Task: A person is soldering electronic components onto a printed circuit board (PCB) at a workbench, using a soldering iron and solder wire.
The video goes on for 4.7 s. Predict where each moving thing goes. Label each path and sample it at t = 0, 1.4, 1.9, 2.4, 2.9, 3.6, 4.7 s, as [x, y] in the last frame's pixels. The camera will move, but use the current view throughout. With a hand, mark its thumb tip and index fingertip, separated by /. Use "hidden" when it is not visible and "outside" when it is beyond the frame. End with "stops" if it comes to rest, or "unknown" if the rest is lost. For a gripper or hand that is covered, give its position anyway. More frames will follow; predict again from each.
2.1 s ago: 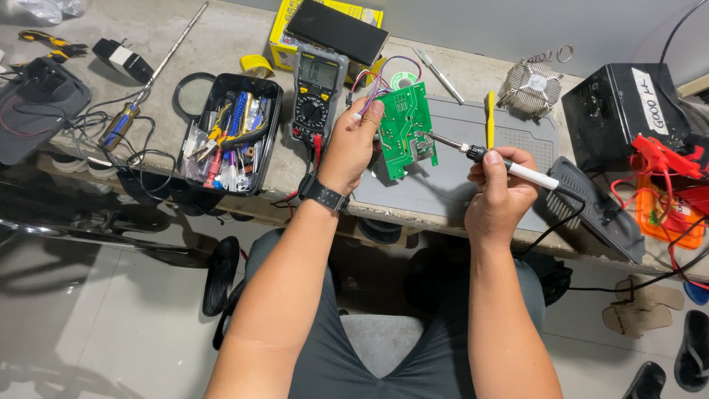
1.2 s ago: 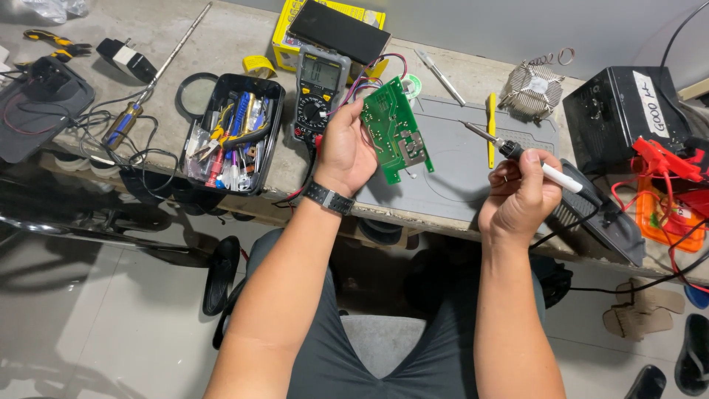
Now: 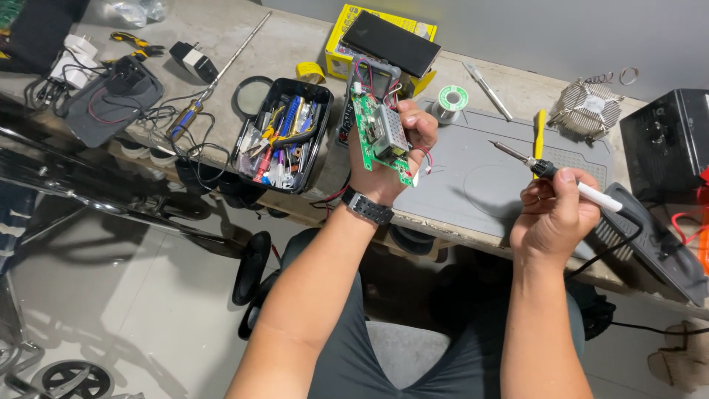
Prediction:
green circuit board with wires: [382, 133] [397, 141] [435, 148] [444, 152] stops
white-handled soldering iron: [557, 177] [557, 176] [579, 177] [558, 177] [612, 156] [554, 150] [528, 170]
left hand: [371, 97]/[397, 108] [376, 102]/[413, 115] [415, 100]/[423, 106] [426, 105]/[427, 113] [432, 109]/[429, 123] stops
right hand: [563, 172]/[562, 178] [563, 172]/[564, 178] [593, 171]/[591, 180] [561, 158]/[577, 159] [594, 136]/[605, 136] [541, 136]/[552, 137] [523, 170]/[514, 162]

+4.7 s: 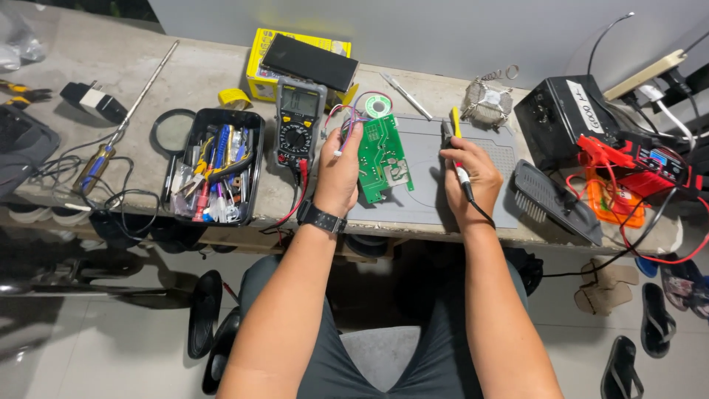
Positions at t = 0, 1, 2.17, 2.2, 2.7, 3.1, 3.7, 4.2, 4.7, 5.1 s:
white-handled soldering iron: [454, 158] [480, 168] [454, 176] stops
left hand: [358, 119]/[360, 131] [361, 127]/[359, 143] [349, 132]/[356, 142] [349, 131]/[356, 141] [349, 132]/[357, 145] [348, 132]/[356, 148] [350, 128]/[359, 140] stops
right hand: [450, 160]/[442, 154] [494, 158]/[489, 166] [459, 168]/[460, 172] stops

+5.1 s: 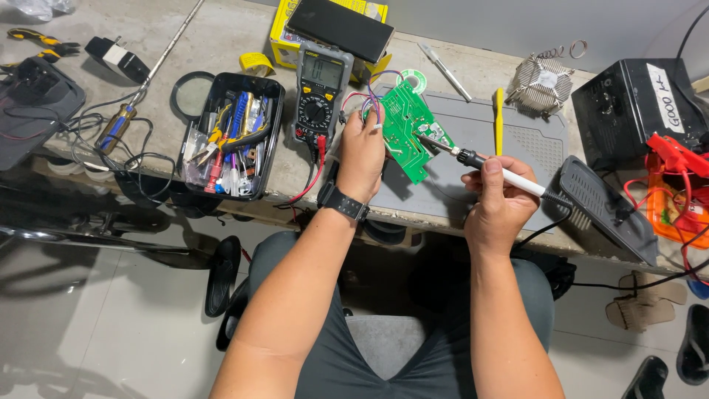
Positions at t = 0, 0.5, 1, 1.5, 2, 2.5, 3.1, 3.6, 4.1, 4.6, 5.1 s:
left hand: [373, 101]/[381, 120] [375, 98]/[381, 117] [372, 99]/[380, 113] [369, 99]/[375, 109] stops

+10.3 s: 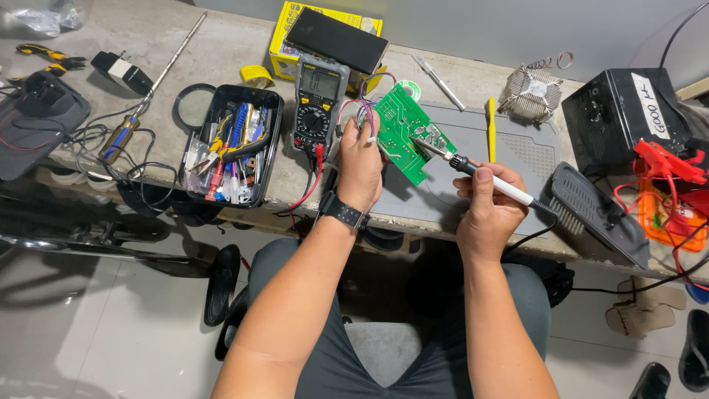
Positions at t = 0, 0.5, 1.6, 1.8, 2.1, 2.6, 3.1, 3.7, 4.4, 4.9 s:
left hand: [366, 106]/[370, 115] [369, 108]/[371, 120] [380, 117]/[386, 118] [380, 117]/[385, 118] [379, 118]/[384, 121] [377, 120]/[383, 120] [375, 119]/[381, 121] [372, 121]/[378, 123] stops
right hand: [483, 168]/[485, 166] [501, 170]/[496, 171] [500, 161]/[496, 167] [496, 161]/[493, 167] [495, 162]/[492, 167] [492, 162]/[490, 166] [492, 162]/[490, 167] [501, 164]/[497, 170] [494, 164]/[493, 166] [491, 163]/[491, 166]

